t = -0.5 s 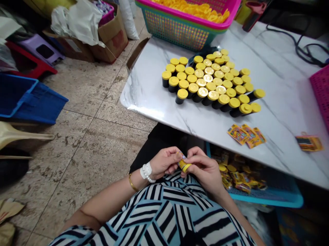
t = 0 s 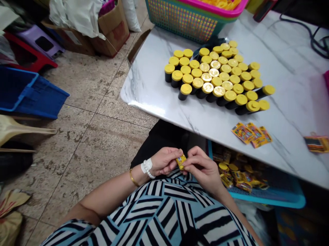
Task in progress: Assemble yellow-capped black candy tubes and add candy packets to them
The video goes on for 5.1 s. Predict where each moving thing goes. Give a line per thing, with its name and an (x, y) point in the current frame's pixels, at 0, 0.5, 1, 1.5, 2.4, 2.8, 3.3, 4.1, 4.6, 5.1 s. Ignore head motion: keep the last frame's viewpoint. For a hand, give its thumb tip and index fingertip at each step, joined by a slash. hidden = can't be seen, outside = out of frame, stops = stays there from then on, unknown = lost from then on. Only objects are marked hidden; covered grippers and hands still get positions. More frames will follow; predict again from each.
black tube with yellow cap: (181, 162) (184, 153) (183, 151) (185, 158) (203, 170) hidden hidden hidden hidden hidden
yellow printed label sleeve: (180, 161) (183, 151) (180, 150) (182, 157) (201, 166) hidden hidden hidden hidden hidden
yellow printed label sleeve: (242, 133) (242, 133) (242, 133) (242, 133) (242, 133) (242, 133) (242, 126) (199, 146) (196, 142) (188, 138)
left hand: (185, 150)/(183, 160) (185, 145)/(181, 151) (187, 153)/(187, 148) (185, 153)/(183, 156) (206, 160)/(203, 161) (212, 158)/(207, 157) (223, 144)/(217, 142) (200, 140)/(193, 142) (190, 143)/(191, 142) (180, 140)/(179, 137)
right hand: (185, 166)/(182, 164) (186, 161)/(190, 150) (188, 155)/(188, 150) (184, 160)/(184, 151) (208, 171)/(207, 170) (270, 151)/(275, 141) (243, 138)/(245, 130) (202, 147)/(199, 154) (199, 145)/(195, 151) (189, 146)/(187, 149)

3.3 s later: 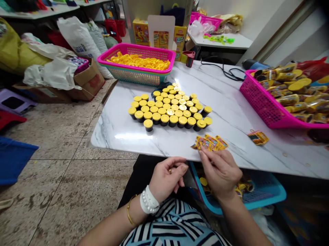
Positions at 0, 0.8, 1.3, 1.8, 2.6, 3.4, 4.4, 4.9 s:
black tube with yellow cap: (149, 126) (149, 126) (149, 126) (149, 126) (147, 127) (171, 167) (170, 174) (172, 177)
yellow printed label sleeve: (199, 144) (173, 173) (169, 170) (160, 168) (139, 170) (155, 168) (161, 173) (169, 177)
left hand: (188, 166)/(187, 163) (169, 168)/(167, 170) (160, 174)/(163, 171) (150, 174)/(151, 170) (133, 171)/(135, 172) (150, 166)/(153, 164) (153, 169)/(154, 169) (177, 182)/(176, 174)
right hand: (203, 154)/(200, 148) (175, 173)/(176, 180) (173, 172)/(172, 178) (164, 176)/(164, 180) (140, 136)/(145, 127) (166, 176)/(168, 161) (168, 185)/(169, 173) (176, 186)/(173, 171)

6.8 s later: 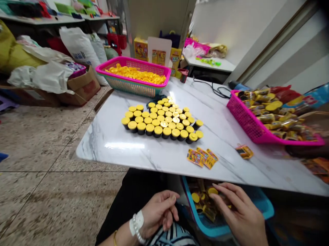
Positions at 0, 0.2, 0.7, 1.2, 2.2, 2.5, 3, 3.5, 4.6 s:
black tube with yellow cap: (198, 135) (198, 135) (202, 137) (200, 161) (182, 154) (182, 154) (182, 154) (182, 154) (185, 195)
yellow printed label sleeve: (195, 158) (195, 158) (197, 159) (182, 166) (163, 204) (159, 205) (162, 205) (158, 202) (158, 195)
yellow printed label sleeve: hidden hidden hidden (184, 169) (177, 169) stops
left hand: (177, 196)/(179, 199) (182, 201)/(182, 205) (198, 168)/(196, 158) (177, 174)/(182, 168) (162, 204)/(161, 202) (157, 201)/(152, 211) (146, 199)/(150, 206) (156, 209)/(155, 207) (155, 193)/(156, 196)
right hand: (215, 196)/(214, 188) (215, 155)/(213, 148) (204, 138)/(206, 135) (202, 166)/(206, 161) (165, 201)/(166, 204) (160, 205)/(160, 216) (163, 199)/(164, 215) (160, 205)/(160, 212) (182, 199)/(184, 182)

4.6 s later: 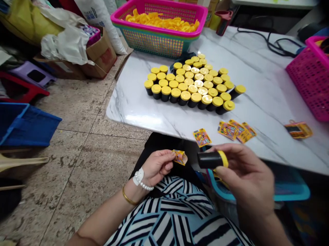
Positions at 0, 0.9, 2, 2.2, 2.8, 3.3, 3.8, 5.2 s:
black tube with yellow cap: (212, 160) (200, 163) (207, 170) (207, 177) (223, 172) (235, 173) (221, 177) (198, 166)
yellow printed label sleeve: (179, 157) (186, 159) (190, 162) (202, 161) hidden hidden hidden hidden
yellow printed label sleeve: (202, 137) (202, 137) (202, 137) (202, 137) (202, 137) (202, 137) (204, 138) (186, 158)
left hand: (178, 155)/(178, 158) (186, 157)/(185, 159) (186, 161)/(184, 158) (199, 176)/(199, 166) (192, 161)/(189, 157) (201, 173)/(203, 169) (197, 144)/(208, 139) (188, 162)/(184, 163)
right hand: (210, 162)/(214, 147) (201, 164)/(205, 160) (208, 180)/(219, 171) (211, 187)/(219, 177) (226, 175)/(230, 172) (240, 175)/(244, 172) (222, 162)/(215, 167) (192, 161)/(188, 162)

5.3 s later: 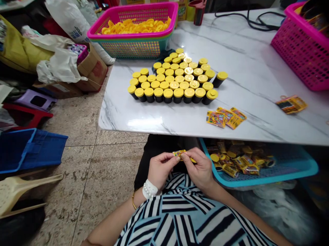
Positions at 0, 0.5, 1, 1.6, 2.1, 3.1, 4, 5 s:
black tube with yellow cap: (192, 160) (199, 159) (194, 157) (185, 161) (187, 161) (190, 163) (188, 170) (199, 172)
yellow printed label sleeve: (179, 154) (179, 158) (185, 156) (177, 158) (183, 160) (188, 162) (187, 168) (195, 170)
left hand: (180, 156)/(179, 157) (178, 158)/(178, 159) (183, 154)/(183, 155) (184, 162)/(183, 155) (189, 161)/(190, 155) (188, 156)/(190, 157) (188, 158)/(190, 167) (200, 169)/(197, 172)
right hand: (183, 155)/(180, 157) (201, 159)/(198, 153) (190, 163)/(192, 153) (192, 165)/(186, 153) (194, 167)/(190, 155) (191, 162)/(191, 162) (192, 171)/(192, 169) (200, 180)/(202, 173)

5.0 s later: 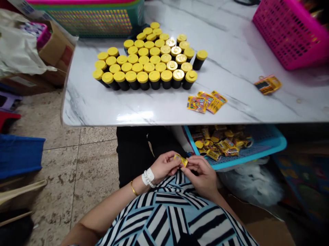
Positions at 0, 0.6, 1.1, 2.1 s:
black tube with yellow cap: (182, 161) (173, 166) (153, 175) (157, 195)
yellow printed label sleeve: (179, 159) (170, 163) (149, 174) (153, 189)
left hand: (183, 158)/(182, 161) (177, 157)/(175, 164) (148, 166)/(154, 171) (151, 185)/(160, 185)
right hand: (184, 168)/(186, 162) (180, 170)/(176, 163) (157, 179)/(152, 172) (157, 201)/(150, 198)

